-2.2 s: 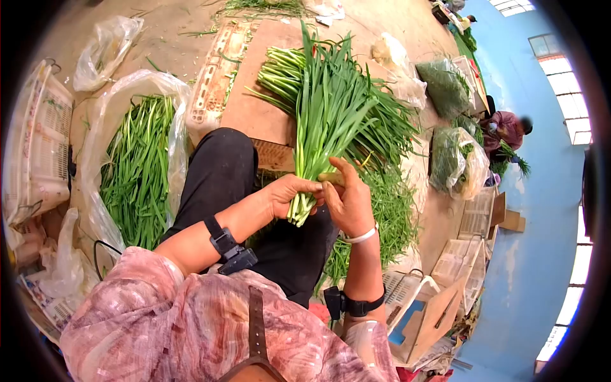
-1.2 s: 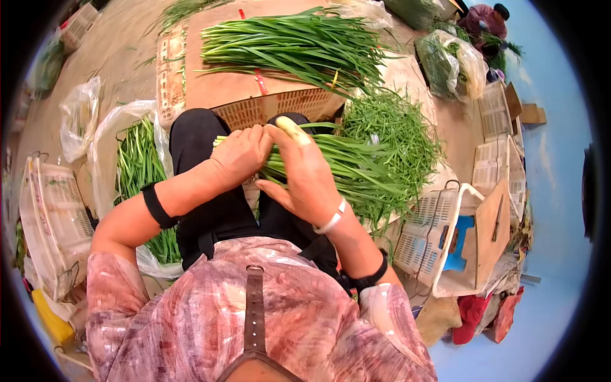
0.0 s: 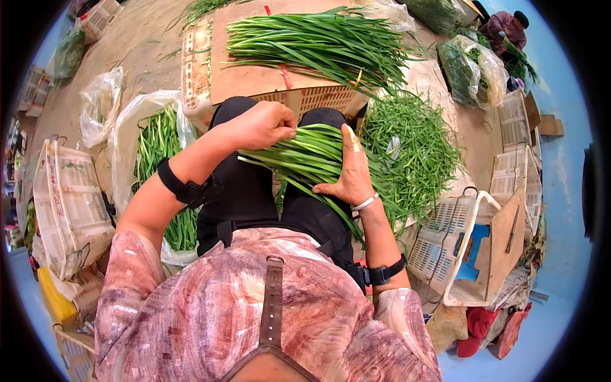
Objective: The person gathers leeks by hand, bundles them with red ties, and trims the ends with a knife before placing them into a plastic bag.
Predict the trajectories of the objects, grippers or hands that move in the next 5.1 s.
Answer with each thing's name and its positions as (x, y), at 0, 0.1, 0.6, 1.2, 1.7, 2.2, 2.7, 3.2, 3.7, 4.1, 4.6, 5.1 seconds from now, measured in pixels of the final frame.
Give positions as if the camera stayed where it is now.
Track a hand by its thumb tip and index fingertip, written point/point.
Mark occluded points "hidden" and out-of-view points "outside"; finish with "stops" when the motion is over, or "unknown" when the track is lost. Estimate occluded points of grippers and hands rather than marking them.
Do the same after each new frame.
small handful of leeks: (313, 158) (313, 158) (314, 154) (309, 154) (321, 158) (319, 156) (312, 156) (323, 157) (340, 159) (316, 159) (310, 158) (305, 156)
single leek leaf: hidden hidden hidden hidden (312, 126) (309, 115) (218, 74) hidden hidden hidden hidden hidden
left hand: (290, 137)/(290, 130) (290, 138)/(292, 130) (291, 131)/(294, 130) (274, 129)/(277, 107) (274, 134)/(285, 119) (271, 124)/(279, 108) (208, 96)/(210, 87) (300, 172)/(323, 97) (276, 153)/(300, 122) (275, 161)/(300, 124) (278, 168)/(283, 161) (187, 100)/(193, 92)

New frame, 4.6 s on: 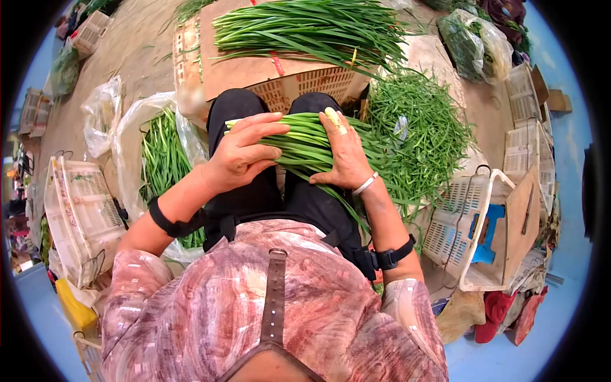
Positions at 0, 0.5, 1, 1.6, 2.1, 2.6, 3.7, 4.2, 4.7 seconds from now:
small handful of leeks: (305, 145) (302, 143) (314, 145) (328, 145) (327, 151) (277, 143) (260, 15) hidden hidden
single leek leaf: hidden (183, 76) hidden hidden hidden hidden (150, 85) stops
left hand: (271, 158)/(275, 151) (175, 101)/(180, 92) (273, 165)/(299, 97) (265, 134)/(278, 117) (257, 137)/(266, 124) (233, 145)/(237, 129) (249, 40)/outside (251, 25)/(253, 2) (249, 26)/outside
right hand: (312, 176)/(324, 111) (315, 175)/(326, 112) (318, 177)/(335, 113) (349, 169)/(373, 114) (370, 167)/(405, 112) (289, 150)/(274, 115) (274, 19)/outside outside (264, 12)/(264, 16)

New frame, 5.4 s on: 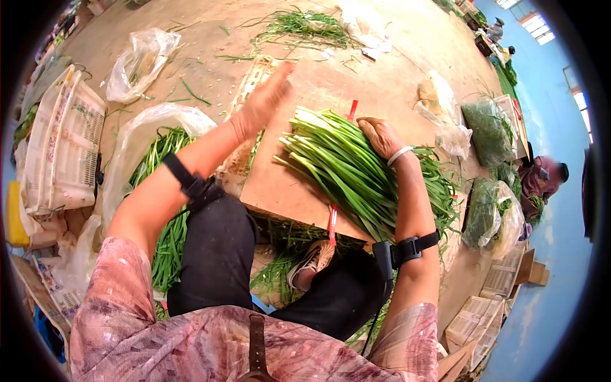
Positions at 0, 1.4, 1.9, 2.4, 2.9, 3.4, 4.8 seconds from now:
large bundle of leeks: (361, 170) (372, 180) (370, 176) (375, 180) (370, 181) (370, 179) (371, 184)
red tie: (332, 220) (332, 220) (332, 220) (332, 220) (332, 220) (332, 220) (365, 139)
left hand: (298, 108)/(297, 71) (327, 168)/(316, 104) (302, 125)/(299, 113) (350, 165)/(372, 140) (327, 180)/(362, 129) (332, 186)/(347, 139) (331, 183)/(355, 142)
right hand: (360, 119)/(356, 122) (358, 118)/(357, 128) (356, 118)/(355, 124) (360, 121)/(360, 129) (354, 135)/(354, 139) (354, 118)/(356, 116) (370, 124)/(373, 123)

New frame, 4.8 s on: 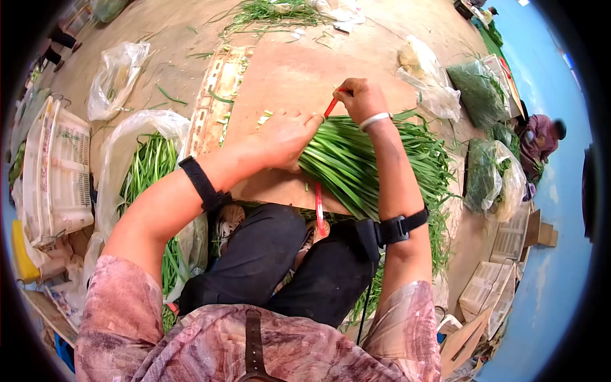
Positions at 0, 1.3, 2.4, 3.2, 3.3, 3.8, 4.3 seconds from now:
large bundle of leeks: (353, 156) (368, 160) (375, 161) (375, 154) (375, 153) (376, 159) (375, 160)
red tie: (329, 108) (310, 144) (331, 153) (327, 152) (328, 151) (331, 163) (327, 144)
left hand: (303, 160)/(320, 114) (302, 155)/(325, 116) (334, 113)/(322, 120) (329, 108)/(324, 112) (326, 107)/(322, 111) (325, 104)/(322, 109) (324, 112)/(326, 115)
right hand: (336, 92)/(339, 90) (306, 156)/(308, 157) (331, 115)/(335, 118) (325, 127)/(333, 118) (323, 121)/(331, 116) (329, 118)/(333, 118) (325, 138)/(327, 135)

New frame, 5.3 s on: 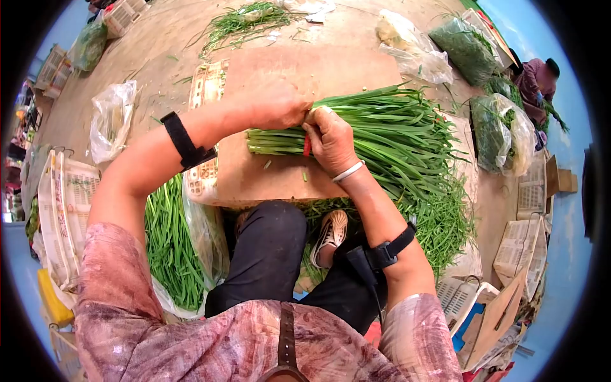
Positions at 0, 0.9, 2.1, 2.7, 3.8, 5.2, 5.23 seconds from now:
large bundle of leeks: (361, 132) (364, 131) (365, 138) (364, 141) (359, 141) (371, 144) (370, 143)
red tie: (307, 143) (307, 138) (306, 144) (306, 150) (308, 159) (309, 147) (309, 146)
left hand: (298, 112)/(294, 111) (293, 117)/(288, 116) (302, 128)/(300, 131) (299, 123)/(300, 123) (310, 137)/(308, 124) (300, 150)/(310, 126) (300, 150)/(309, 125)
right hand: (308, 121)/(313, 120) (316, 115)/(323, 118) (308, 148)/(314, 125) (305, 129)/(311, 123) (297, 112)/(298, 109) (403, 187)/(414, 194) (402, 186)/(412, 192)

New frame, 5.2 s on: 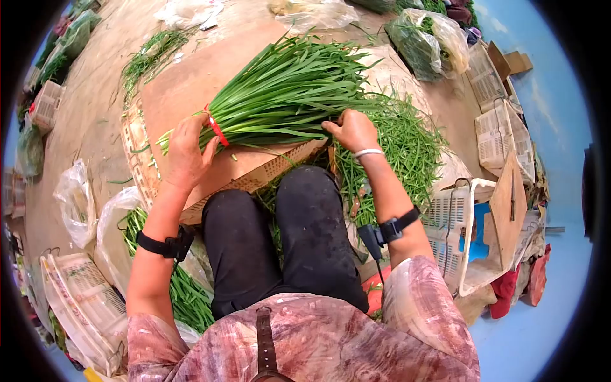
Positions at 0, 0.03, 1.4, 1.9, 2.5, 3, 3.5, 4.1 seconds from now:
large bundle of leeks: (272, 100) (271, 100) (143, 98) (168, 122) (208, 112) (193, 112) (179, 123) (180, 144)
red tie: (217, 130) (216, 130) (139, 80) hidden hidden hidden hidden (223, 114)
knife: hidden hidden hidden (377, 176) (371, 174) (382, 188) (377, 189) (280, 122)
left hand: (212, 137)/(208, 113) (211, 137)/(207, 113) (154, 83)/(128, 56) (208, 129)/(223, 73) (244, 143)/(252, 77) (241, 137)/(262, 77) (249, 130)/(248, 96) (255, 134)/(246, 102)
right hand: (329, 123)/(344, 125) (328, 123)/(342, 124) (149, 86)/(166, 39) (382, 177)/(381, 180) (355, 196)/(365, 201) (378, 188)/(376, 199) (380, 220)/(381, 221) (298, 179)/(305, 169)

